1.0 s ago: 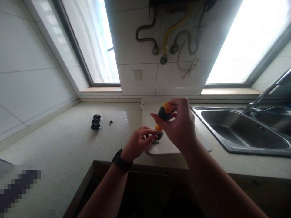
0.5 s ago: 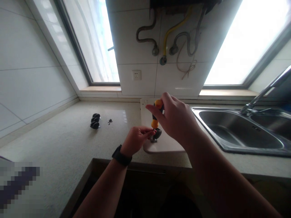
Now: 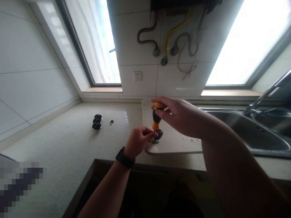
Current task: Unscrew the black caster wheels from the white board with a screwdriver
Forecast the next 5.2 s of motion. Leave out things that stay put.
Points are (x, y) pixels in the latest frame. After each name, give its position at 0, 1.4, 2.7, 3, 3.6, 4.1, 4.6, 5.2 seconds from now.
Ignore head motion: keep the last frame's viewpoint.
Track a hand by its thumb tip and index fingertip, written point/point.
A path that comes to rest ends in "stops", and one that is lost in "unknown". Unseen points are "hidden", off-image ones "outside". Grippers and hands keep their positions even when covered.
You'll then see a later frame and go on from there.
left hand: (159, 134)/(156, 135) (159, 133)/(161, 131) (160, 133)/(156, 131) (160, 135)/(158, 132) (161, 133)/(155, 132) (161, 134)/(154, 132) (160, 134)/(157, 133) (158, 132)/(158, 128)
right hand: (153, 111)/(150, 104) (156, 117)/(154, 108) (147, 112)/(154, 107) (156, 118)/(149, 108) (150, 112)/(154, 103) (152, 114)/(152, 103) (148, 112)/(155, 106) (155, 112)/(150, 97)

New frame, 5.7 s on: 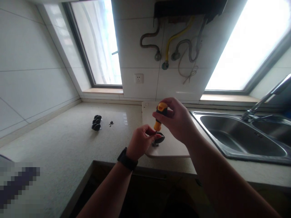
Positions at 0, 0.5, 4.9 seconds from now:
black caster wheel: (159, 139) (159, 139) (153, 136)
right hand: (153, 114)/(160, 105) (156, 116)/(153, 103) unknown

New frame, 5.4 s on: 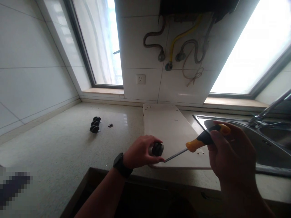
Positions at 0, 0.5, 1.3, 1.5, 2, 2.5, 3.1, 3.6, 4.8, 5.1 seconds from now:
orange and black screwdriver: hidden (193, 130) (151, 124) (151, 124) (146, 123) (144, 124) (145, 123) (147, 124) (146, 122) (145, 122)
black caster wheel: (157, 150) (145, 146) (136, 144) (136, 144) (137, 145) stops
white board: (171, 134) (167, 137) (164, 141) (164, 142) stops
left hand: (163, 161)/(162, 143) (145, 154)/(153, 143) (134, 151)/(143, 139) (134, 150)/(143, 140) (141, 138)/(147, 133) (146, 134)/(147, 136) (148, 134)/(148, 132) (149, 133)/(147, 134) (153, 137)/(143, 135) (149, 136)/(148, 134)

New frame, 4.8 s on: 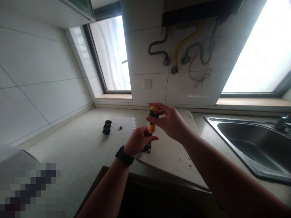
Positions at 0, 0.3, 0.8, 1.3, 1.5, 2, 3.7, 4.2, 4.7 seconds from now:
orange and black screwdriver: (152, 124) (151, 123) (153, 125) (150, 124) (150, 123) (155, 126) hidden hidden (206, 143)
left hand: (159, 138)/(150, 137) (156, 137)/(155, 135) (158, 138)/(152, 139) (158, 138)/(150, 136) (156, 138)/(153, 135) (157, 139)/(154, 139) (118, 131)/(118, 131) (119, 129)/(118, 129) (133, 136)/(136, 131)

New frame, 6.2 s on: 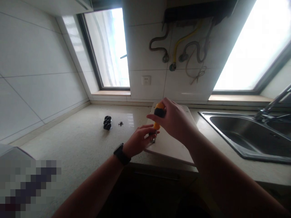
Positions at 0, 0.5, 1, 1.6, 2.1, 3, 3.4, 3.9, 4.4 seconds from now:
orange and black screwdriver: (158, 119) (158, 123) (159, 122) (156, 121) (155, 121) (141, 136) (153, 120) (158, 123) (158, 122)
left hand: (156, 136)/(160, 132) (159, 136)/(161, 136) (159, 135)/(158, 132) (160, 136)/(154, 134) (158, 133)/(161, 132) unknown
right hand: (148, 116)/(161, 112) (152, 121)/(157, 108) (150, 113)/(153, 101) (152, 113)/(153, 106) (157, 114)/(151, 100) (137, 146)/(131, 133) (149, 115)/(150, 104) (153, 116)/(161, 108) (155, 116)/(158, 107)

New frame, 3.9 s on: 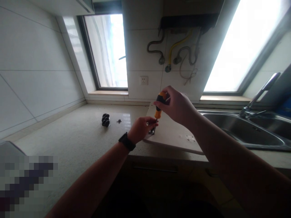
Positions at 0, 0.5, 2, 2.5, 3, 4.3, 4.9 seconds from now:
right hand: (154, 103)/(161, 97) (156, 104)/(158, 97) (152, 103)/(156, 93) (155, 107)/(152, 98) (153, 107)/(154, 96) (156, 105)/(151, 91) (153, 104)/(151, 91)

